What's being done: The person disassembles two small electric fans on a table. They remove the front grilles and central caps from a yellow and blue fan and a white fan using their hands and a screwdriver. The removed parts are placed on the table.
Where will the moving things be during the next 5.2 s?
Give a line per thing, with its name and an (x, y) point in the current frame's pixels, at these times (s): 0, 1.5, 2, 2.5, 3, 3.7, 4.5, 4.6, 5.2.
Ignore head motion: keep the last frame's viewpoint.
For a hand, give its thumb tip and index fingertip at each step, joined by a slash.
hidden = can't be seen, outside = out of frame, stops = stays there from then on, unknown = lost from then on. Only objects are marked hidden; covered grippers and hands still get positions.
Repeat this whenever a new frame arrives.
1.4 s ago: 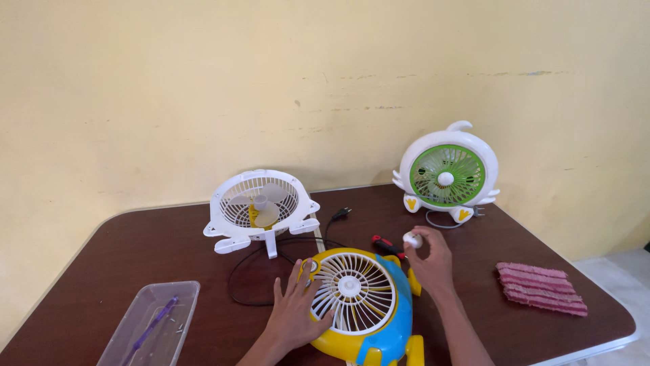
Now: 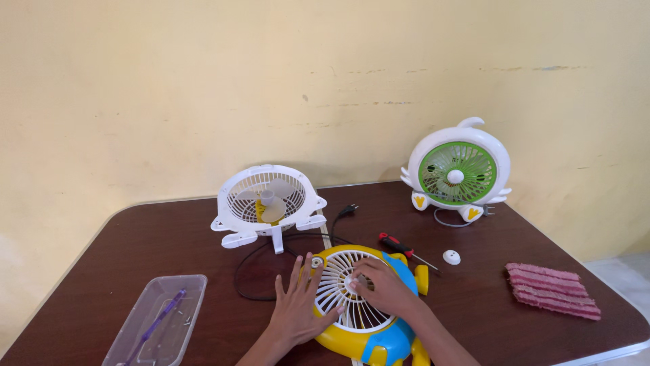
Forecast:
round white fan grille: (352, 287) (359, 285) (354, 283) (353, 282) (353, 282) (381, 268) (460, 242) (479, 245) (466, 295)
yellow and blue fan front housing: (363, 305) (363, 305) (363, 305) (363, 305) (363, 305) (363, 305) (363, 305) (363, 305) (338, 280)
left hand: (342, 313)/(318, 263) (338, 308)/(316, 268) (349, 329)/(331, 284) (350, 333)/(327, 275) (350, 332)/(317, 272) (351, 331)/(322, 269) (383, 363)/(372, 299) outside/(389, 308) (367, 334)/(356, 292)
right hand: (351, 289)/(356, 279) (395, 280)/(390, 268) (392, 289)/(389, 279) (386, 293)/(395, 289) (386, 293)/(393, 288) (413, 248)/(414, 239) (507, 239)/(510, 228) (529, 247)/(532, 235) (504, 276)/(491, 264)

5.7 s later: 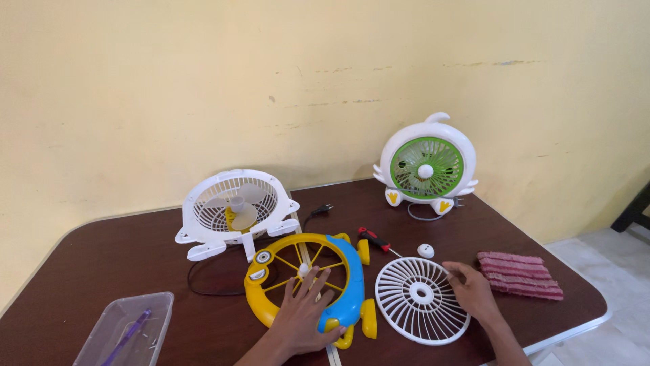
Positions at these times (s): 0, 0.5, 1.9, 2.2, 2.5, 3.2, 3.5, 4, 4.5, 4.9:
round white fan grille: (421, 297) (391, 258) stops
yellow and blue fan front housing: (307, 284) (311, 285) (305, 267) stops
white fan body with blades: (238, 209) (238, 209) (238, 207) (239, 206) (239, 206) (221, 196) (217, 200) stops
left hand: (340, 334)/(330, 297) (308, 296)/(293, 255) (186, 205)/(165, 193) (199, 209)/(185, 215) (194, 212)/(189, 220) (170, 216)/(162, 207) (169, 225)/(153, 211) (168, 227)/(153, 213) (183, 230)/(142, 198) (209, 245)/(197, 207)
right hand: (450, 275)/(447, 264) (373, 239)/(378, 226) (277, 185)/(289, 195) (277, 188)/(282, 195) (278, 196)/(277, 195) (266, 196)/(267, 186) (264, 199)/(265, 186) (265, 203)/(267, 189) (262, 206)/(270, 184) (273, 198)/(287, 180)

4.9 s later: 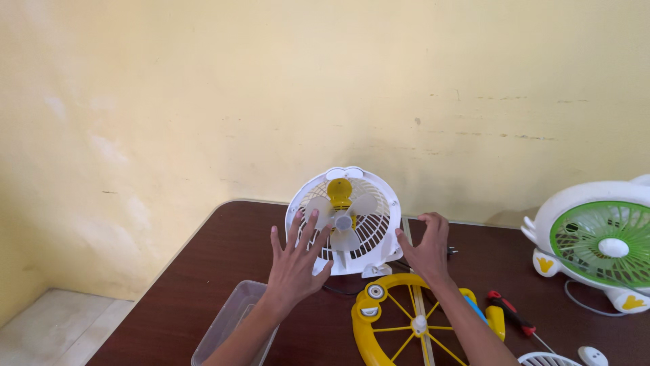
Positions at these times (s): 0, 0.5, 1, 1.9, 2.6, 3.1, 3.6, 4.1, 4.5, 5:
left hand: (329, 265)/(327, 226) (325, 294)/(318, 255) (327, 294)/(325, 256) (325, 295)/(326, 260) (322, 296)/(326, 260) (323, 294)/(327, 260) (323, 294)/(327, 262) (320, 294)/(325, 261) (330, 294)/(328, 257) (334, 296)/(331, 258)
right hand: (400, 233)/(420, 217) (343, 286)/(349, 254) (337, 282)/(345, 243) (334, 284)/(341, 235) (348, 280)/(345, 240) (358, 284)/(344, 251) (342, 284)/(346, 252) (340, 287)/(342, 243) (471, 271)/(478, 250) (511, 316)/(501, 294)

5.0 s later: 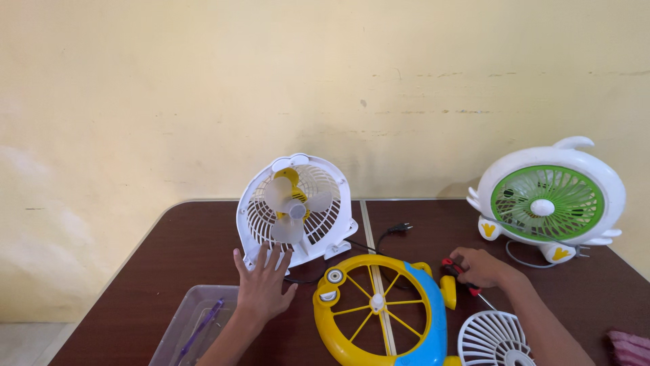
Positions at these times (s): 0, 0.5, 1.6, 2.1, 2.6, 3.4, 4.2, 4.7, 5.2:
red and black screwdriver: (467, 282) (447, 208) (315, 246) (310, 253) (308, 251) (330, 251) (373, 259) (376, 264) (367, 264)
small metal screw: hidden hidden hidden hidden hidden (304, 250) (316, 268) (320, 271) hidden
left hand: (293, 288)/(286, 250) (294, 288)/(283, 251) (293, 293)/(283, 254) (295, 294)/(284, 255) (294, 296)/(283, 257) (297, 291)/(286, 258) (318, 280)/(312, 261) (319, 283)/(318, 275) (272, 293)/(271, 289)
right hand: (461, 280)/(452, 260) (443, 215)/(448, 183) (317, 256)/(324, 242) (311, 266)/(314, 253) (310, 261)/(313, 248) (333, 259)/(347, 243) (383, 262)/(395, 246) (387, 267)/(399, 252) (382, 264)/(391, 247)

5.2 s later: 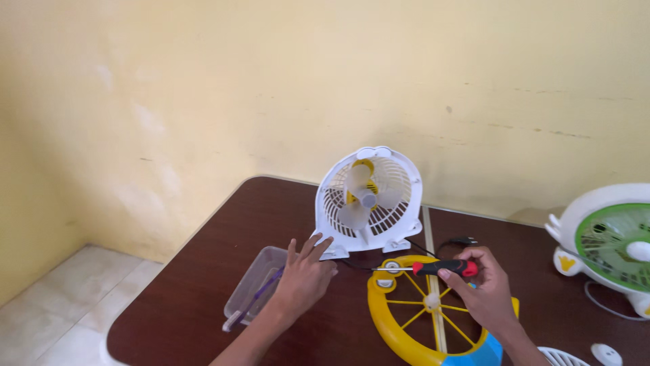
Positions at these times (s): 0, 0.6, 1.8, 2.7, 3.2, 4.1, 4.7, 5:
red and black screwdriver: (434, 268) (414, 264) (472, 234) (492, 192) (479, 185) (482, 193) (486, 193) (477, 192)
left hand: (332, 274)/(331, 271) (282, 283)/(279, 281) (392, 258)/(388, 228) (408, 188)/(413, 152) (405, 182)/(401, 155) (403, 186)/(400, 163) (398, 180)/(384, 167) (391, 183)/(383, 171)
right hand: (445, 273)/(458, 259) (424, 267)/(435, 254) (481, 233)/(502, 225) (508, 187)/(528, 181) (492, 182)/(510, 177) (499, 188)/(509, 184) (502, 188)/(512, 183) (494, 187)/(505, 181)

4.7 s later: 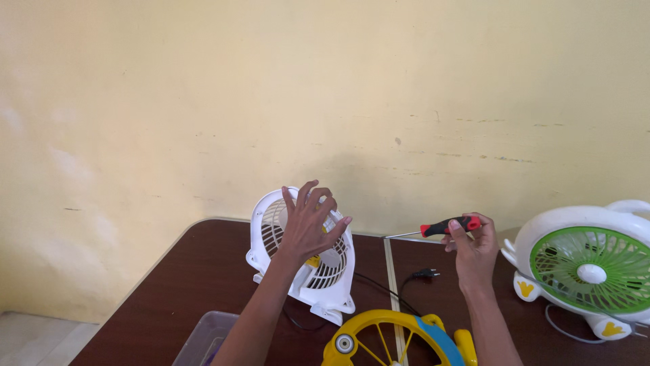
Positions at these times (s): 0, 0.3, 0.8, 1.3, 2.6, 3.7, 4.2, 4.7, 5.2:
white fan body with blades: (303, 252) (302, 253) (299, 251) (303, 246) (295, 238) (298, 240) stops
red and black screwdriver: (438, 229) (429, 229) (410, 234) (403, 238) (344, 247) (340, 253) (353, 249) (373, 248) (364, 233)
left hand: (348, 222)/(332, 209) (340, 226)/(331, 213) (328, 233)/(333, 221) (319, 231)/(314, 188) (269, 249)/(263, 209) (279, 265)/(274, 247) (286, 271)/(279, 249) (313, 282)/(308, 260) (327, 299)/(304, 250)
right hand: (453, 224)/(462, 217) (444, 223)/(454, 216) (425, 227)/(434, 218) (416, 232)/(425, 222) (361, 251)/(370, 240) (353, 254)/(361, 248) (370, 252)/(378, 248) (390, 249)/(399, 250) (380, 243)/(375, 230)

